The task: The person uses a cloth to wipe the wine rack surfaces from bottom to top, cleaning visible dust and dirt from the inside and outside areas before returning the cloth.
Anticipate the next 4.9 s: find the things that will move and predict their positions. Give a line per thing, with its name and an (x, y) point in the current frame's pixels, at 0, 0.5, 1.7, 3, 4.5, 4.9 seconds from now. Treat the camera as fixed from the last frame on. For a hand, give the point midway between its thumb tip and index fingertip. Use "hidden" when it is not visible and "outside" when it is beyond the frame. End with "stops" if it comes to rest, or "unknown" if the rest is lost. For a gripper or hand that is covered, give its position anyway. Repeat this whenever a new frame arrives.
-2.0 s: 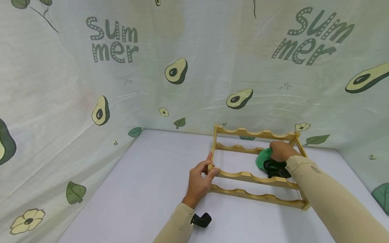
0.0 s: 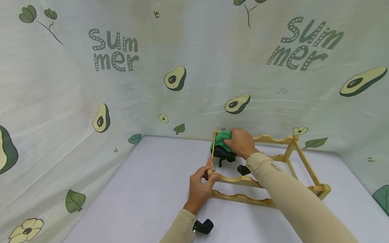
green cloth with black trim: (223, 146) (231, 145) (259, 148) (281, 147) (287, 149) (293, 157)
right hand: (231, 141) (239, 140) (267, 140) (291, 138) (302, 140) (305, 148)

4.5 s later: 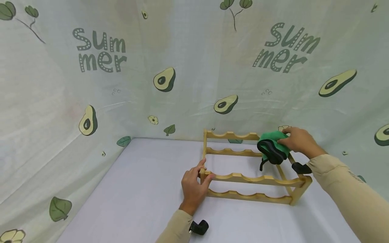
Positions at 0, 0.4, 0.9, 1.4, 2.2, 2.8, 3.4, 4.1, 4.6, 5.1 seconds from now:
green cloth with black trim: (273, 147) (279, 155) (281, 161) (282, 166) (267, 170) (246, 170) (227, 168) (221, 168) (219, 168) (217, 164)
right hand: (286, 137) (289, 145) (289, 153) (288, 160) (268, 164) (243, 162) (226, 162) (217, 163) (215, 161) (212, 157)

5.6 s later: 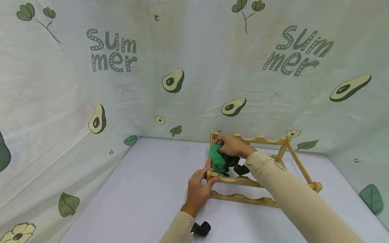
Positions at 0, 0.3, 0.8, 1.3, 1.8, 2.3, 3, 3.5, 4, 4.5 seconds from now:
green cloth with black trim: (221, 159) (221, 153) (221, 147) (222, 146) (225, 141) (241, 139) (270, 138) (294, 139) (332, 153) (345, 173)
right hand: (218, 149) (219, 144) (221, 138) (226, 138) (233, 133) (250, 129) (283, 128) (312, 131) (354, 148) (376, 172)

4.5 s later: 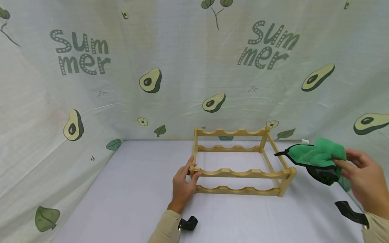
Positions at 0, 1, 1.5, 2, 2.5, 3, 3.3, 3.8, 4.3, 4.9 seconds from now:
wooden wine rack: (238, 162) (234, 161) (234, 160) (234, 160) (234, 160) (234, 160) (233, 160) (226, 161) (227, 163) (229, 165)
green cloth with black trim: (317, 159) (300, 187) (296, 190) (292, 190) (294, 184) (295, 182) (297, 182) (285, 190) (280, 199) (264, 211)
left hand: (198, 167) (194, 166) (196, 168) (196, 168) (196, 169) (195, 168) (191, 166) (182, 155) (184, 146) (181, 140)
right hand: (343, 155) (313, 180) (304, 182) (297, 184) (303, 179) (307, 177) (309, 177) (295, 185) (288, 193) (272, 203)

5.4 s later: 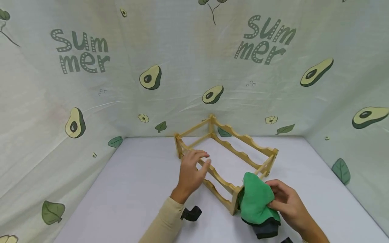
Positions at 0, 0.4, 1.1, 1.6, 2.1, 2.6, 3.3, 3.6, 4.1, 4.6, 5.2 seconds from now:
wooden wine rack: (226, 162) (227, 160) (235, 159) (236, 158) (232, 158) stops
green cloth with black trim: (259, 203) (275, 198) (254, 213) (239, 213) (227, 208) (241, 203) (273, 198) (279, 196) (280, 185) (260, 186) (231, 191)
left hand: (210, 159) (249, 197) (246, 198) (236, 193) (225, 191) (224, 191) (220, 190) (219, 191) (219, 192) (219, 192) (216, 192)
right hand: (268, 197) (289, 193) (258, 205) (238, 211) (231, 205) (248, 200) (281, 196) (286, 191) (288, 183) (267, 183) (236, 189)

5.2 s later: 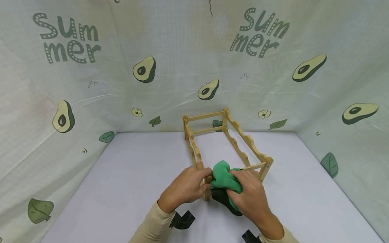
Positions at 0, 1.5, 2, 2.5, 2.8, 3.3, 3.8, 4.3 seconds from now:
wooden wine rack: (225, 151) (212, 147) (212, 146) (211, 146) (211, 148) (213, 152) (233, 156) (242, 156)
green cloth with black trim: (226, 184) (256, 179) (278, 172) (279, 174) (278, 174) (281, 173) (292, 172) (297, 174)
left hand: (211, 185) (192, 169) (228, 170) (248, 169) (248, 171) (242, 189) (238, 192) (220, 181)
right hand: (231, 181) (267, 176) (289, 171) (290, 170) (287, 170) (291, 169) (304, 170) (310, 171)

